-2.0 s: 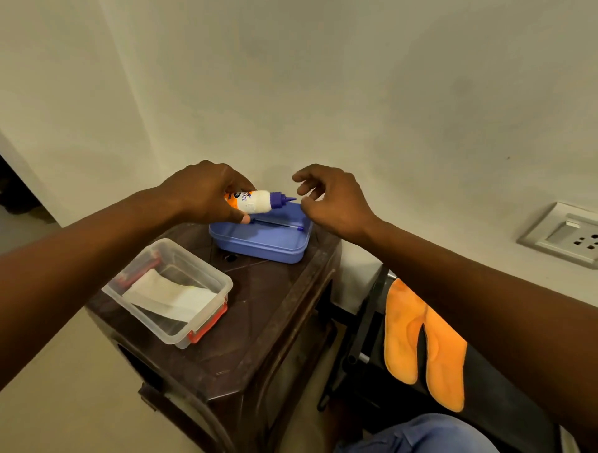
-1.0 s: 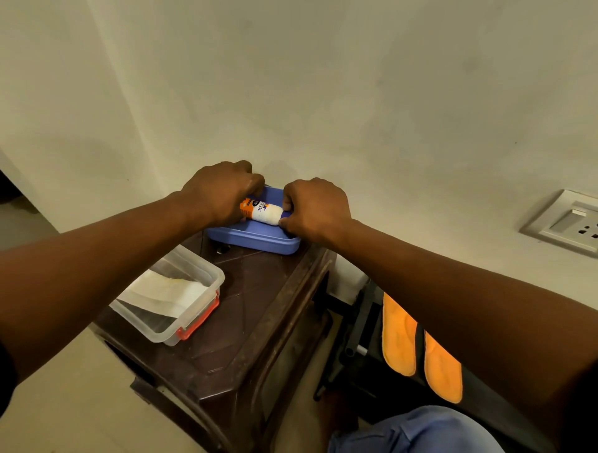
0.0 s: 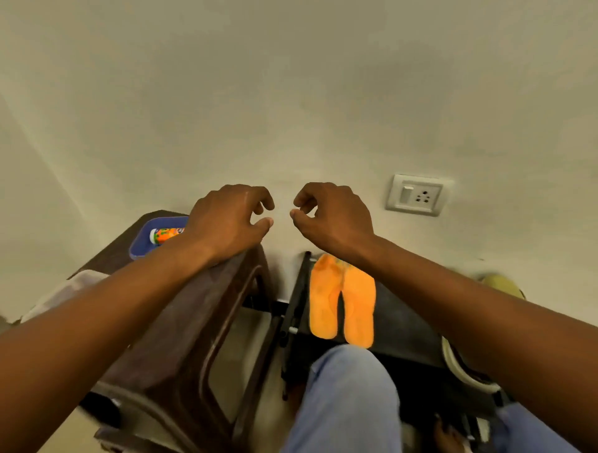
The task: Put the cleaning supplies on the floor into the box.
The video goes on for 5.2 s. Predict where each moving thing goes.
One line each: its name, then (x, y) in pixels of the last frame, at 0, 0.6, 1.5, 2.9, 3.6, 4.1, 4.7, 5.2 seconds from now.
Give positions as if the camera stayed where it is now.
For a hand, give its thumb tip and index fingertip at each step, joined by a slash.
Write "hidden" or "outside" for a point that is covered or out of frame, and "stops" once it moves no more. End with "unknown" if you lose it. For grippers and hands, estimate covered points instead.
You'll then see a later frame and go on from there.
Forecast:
small cream pushpin-shaped piece: hidden outside outside outside outside outside outside (409, 246)
small teal pushpin-shaped piece: hidden outside outside hidden outside outside outside (446, 252)
left hand: (275, 218)/(274, 206) outside outside outside outside outside outside (401, 255)/(403, 240)
right hand: (292, 208)/(296, 204) outside outside outside outside outside outside (444, 255)/(440, 241)

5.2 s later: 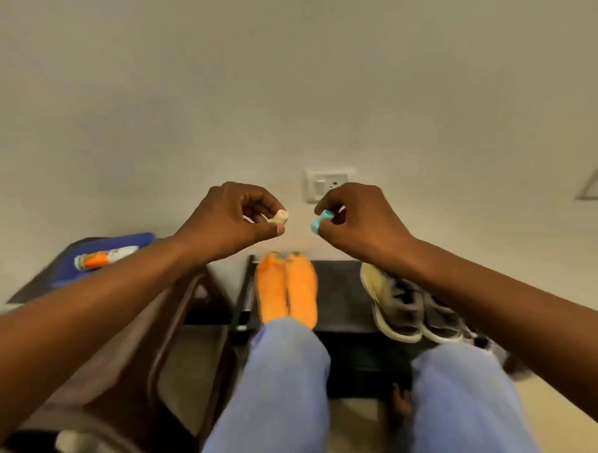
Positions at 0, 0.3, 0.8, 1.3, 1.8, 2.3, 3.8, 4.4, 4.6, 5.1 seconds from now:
small cream pushpin-shaped piece: (279, 218) (101, 225) (98, 259) (122, 260) (141, 261) (131, 264) stops
small teal pushpin-shaped piece: (321, 220) (176, 223) (109, 250) (125, 252) (130, 252) stops
left hand: (286, 229)/(284, 216) (116, 233)/(111, 224) (108, 265)/(98, 261) (137, 262)/(116, 260) (132, 265)/(118, 260) (120, 255)/(112, 256) outside outside outside outside/(516, 449)
right hand: (321, 223)/(319, 214) (177, 225)/(181, 220) (114, 250)/(115, 242) (132, 249)/(128, 248) (133, 249)/(132, 246) (160, 227)/(151, 225) outside outside outside outside

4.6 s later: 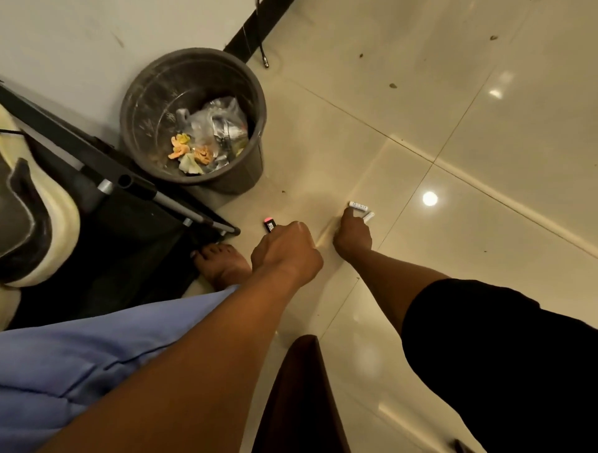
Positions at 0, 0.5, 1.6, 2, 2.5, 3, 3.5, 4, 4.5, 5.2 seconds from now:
small white battery: (320, 233) (311, 228) (307, 237) (311, 238) (262, 184) hidden hidden hidden hidden hidden
small white battery: (368, 217) (368, 217) (370, 215) (371, 215) (321, 120) hidden hidden hidden hidden hidden
left hand: (303, 249)/(310, 245) (309, 241)/(303, 224) (305, 236)/(299, 235) (312, 240)/(309, 239) (282, 180)/(278, 171) unknown
right hand: (345, 232)/(349, 216) (309, 231)/(312, 225) (363, 225)/(378, 217) (357, 220)/(372, 214) (322, 135)/(325, 111) unknown

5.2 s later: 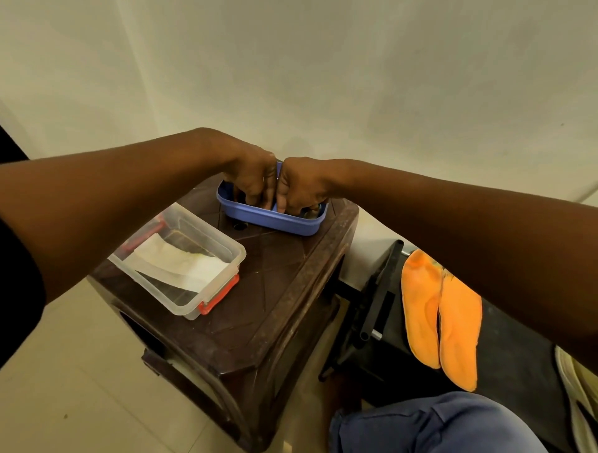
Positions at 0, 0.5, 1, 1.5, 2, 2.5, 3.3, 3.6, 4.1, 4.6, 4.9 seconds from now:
left hand: (251, 204)/(262, 204) (262, 202)/(272, 201) (263, 197)/(276, 200) (394, 204)/(413, 217) outside outside outside outside outside outside outside
right hand: (287, 210)/(281, 206) (297, 211)/(289, 208) (296, 203)/(289, 199) (482, 237)/(473, 227) outside outside outside outside outside outside outside

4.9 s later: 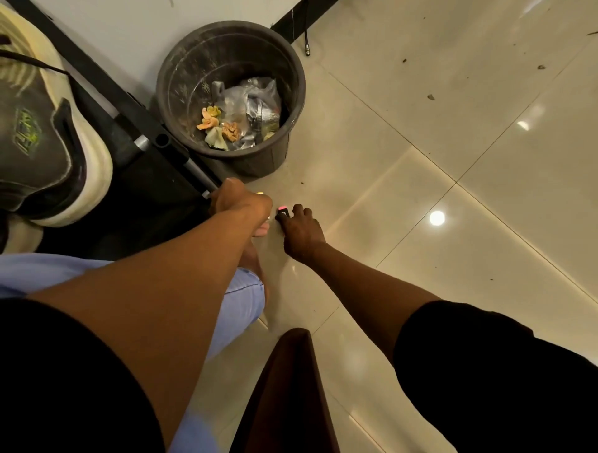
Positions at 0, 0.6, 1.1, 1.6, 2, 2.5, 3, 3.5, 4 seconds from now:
small white battery: (262, 196) (272, 195) (268, 183) hidden hidden hidden hidden hidden hidden
pink and black highlighter: (283, 214) (296, 231) (305, 201) hidden hidden hidden hidden hidden hidden
left hand: (262, 203)/(245, 202) (274, 196)/(260, 192) (266, 178)/(259, 190) unknown
right hand: (290, 240)/(281, 214) (305, 251)/(293, 226) (302, 216)/(316, 206) outside unknown

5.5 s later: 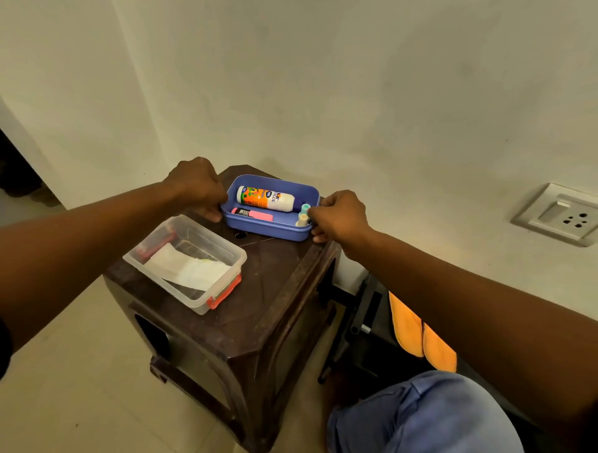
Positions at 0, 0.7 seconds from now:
left hand: (223, 204)/(220, 203) (226, 183)/(218, 184)
right hand: (310, 212)/(316, 219) (300, 200)/(310, 207)

